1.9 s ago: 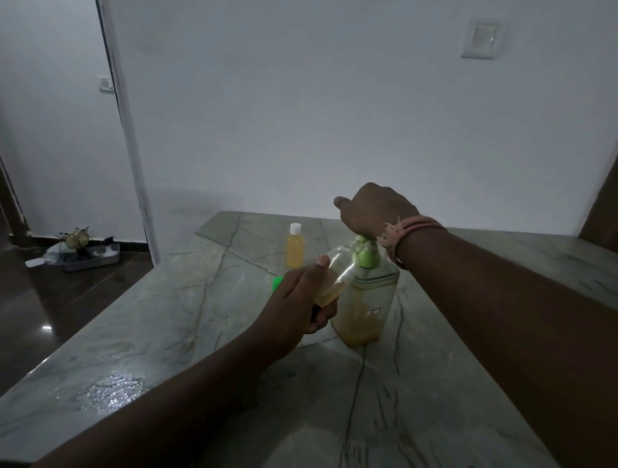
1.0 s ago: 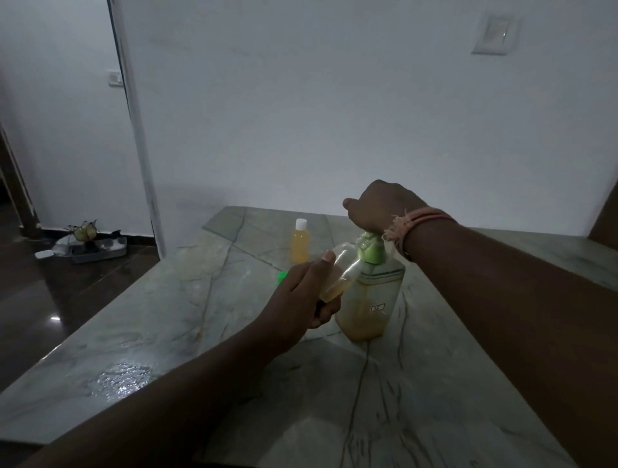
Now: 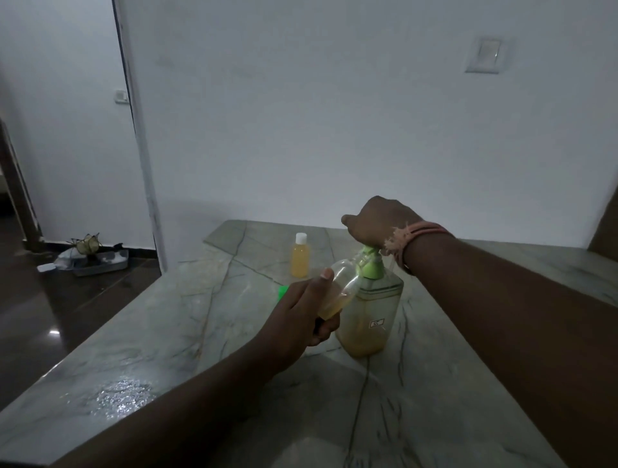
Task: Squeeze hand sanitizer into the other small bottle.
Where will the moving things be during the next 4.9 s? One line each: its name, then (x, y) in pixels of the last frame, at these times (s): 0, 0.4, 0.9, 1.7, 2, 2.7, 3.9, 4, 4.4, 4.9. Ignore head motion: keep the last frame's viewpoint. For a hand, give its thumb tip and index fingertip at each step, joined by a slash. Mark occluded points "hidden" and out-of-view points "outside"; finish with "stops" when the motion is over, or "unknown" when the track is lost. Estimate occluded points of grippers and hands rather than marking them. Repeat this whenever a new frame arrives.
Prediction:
right hand: (348, 216)/(365, 229) (348, 219)/(365, 235) (346, 218)/(364, 230) (352, 217)/(364, 238) (350, 213)/(367, 227) (353, 224)/(364, 237) (347, 215)/(361, 234) stops

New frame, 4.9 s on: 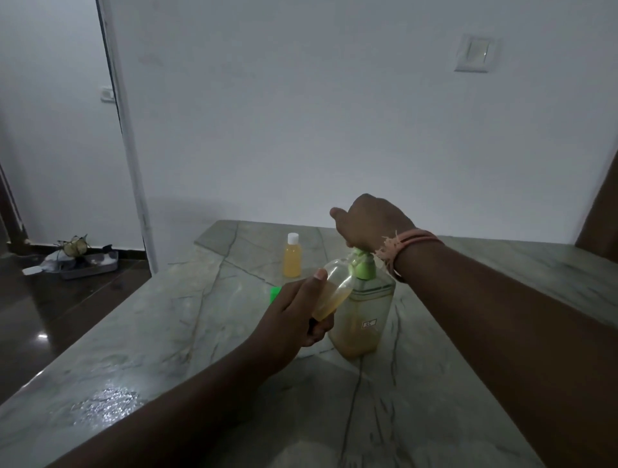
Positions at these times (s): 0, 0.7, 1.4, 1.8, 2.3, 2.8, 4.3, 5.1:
right hand: (336, 209)/(348, 235) (341, 220)/(348, 241) (339, 220)/(350, 237) (341, 223)/(351, 234) (335, 221)/(347, 240) (337, 219)/(350, 237) (339, 221)/(349, 242) (334, 224)/(345, 245)

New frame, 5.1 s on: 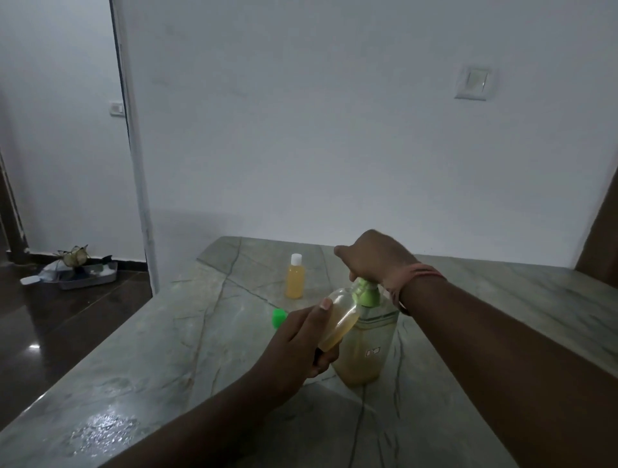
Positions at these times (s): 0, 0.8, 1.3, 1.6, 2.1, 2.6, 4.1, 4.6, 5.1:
small clear bottle (takes green cap): (337, 321) (345, 317) (349, 326) (349, 322) (350, 327) stops
left hand: (331, 302)/(345, 338) (339, 298)/(357, 324) (346, 306)/(365, 332) (344, 296)/(363, 329) (345, 304)/(365, 330) (345, 307)/(362, 327) stops

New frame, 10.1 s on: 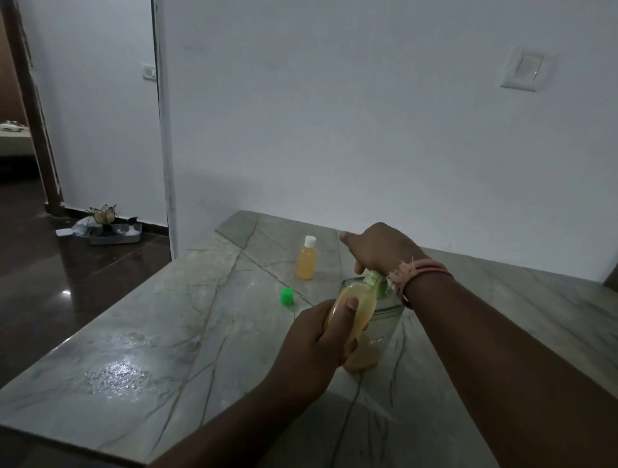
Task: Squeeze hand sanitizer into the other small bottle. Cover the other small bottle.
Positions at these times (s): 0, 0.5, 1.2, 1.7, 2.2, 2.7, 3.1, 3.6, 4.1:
small clear bottle (takes green cap): (352, 314) (352, 314) (353, 313) (353, 312) (352, 311) (352, 312) (357, 316) (323, 294) (281, 297)
green pump sanitizer dispenser: (375, 327) (377, 327) (377, 327) (377, 326) (377, 326) (376, 327) (383, 328) (388, 330) (395, 334)
left hand: (351, 298)/(365, 319) (352, 295)/(365, 322) (352, 296)/(365, 318) (351, 297)/(364, 319) (352, 296)/(362, 321) (350, 299)/(363, 317) (357, 304)/(373, 322) (321, 296)/(333, 299) (283, 295)/(293, 298)
right hand: (346, 230)/(357, 261) (345, 228)/(358, 254) (347, 220)/(358, 260) (348, 225)/(358, 262) (347, 225)/(358, 261) (346, 228)/(357, 260) (359, 215)/(356, 253) (330, 177)/(331, 207) (380, 292)/(419, 279)

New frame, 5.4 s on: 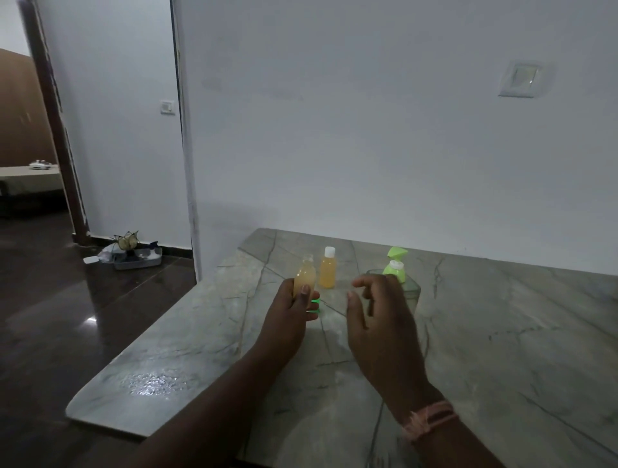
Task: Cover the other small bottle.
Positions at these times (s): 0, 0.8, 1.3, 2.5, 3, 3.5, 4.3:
small green bottle cap: (316, 304) (327, 264) (313, 264) (324, 265) (323, 268) (321, 268) (302, 273)
left hand: (305, 283)/(310, 283) (291, 285)/(291, 276) (300, 287)/(302, 280) (306, 288)/(319, 286) (308, 294)/(313, 281) (307, 297)/(311, 296) (299, 295)/(300, 287)
right hand: (349, 293)/(354, 282) (322, 264)/(324, 253) (313, 267)/(309, 250) (315, 259)/(307, 254) (314, 260)/(309, 267) (315, 263)/(305, 267) (310, 263)/(300, 267)

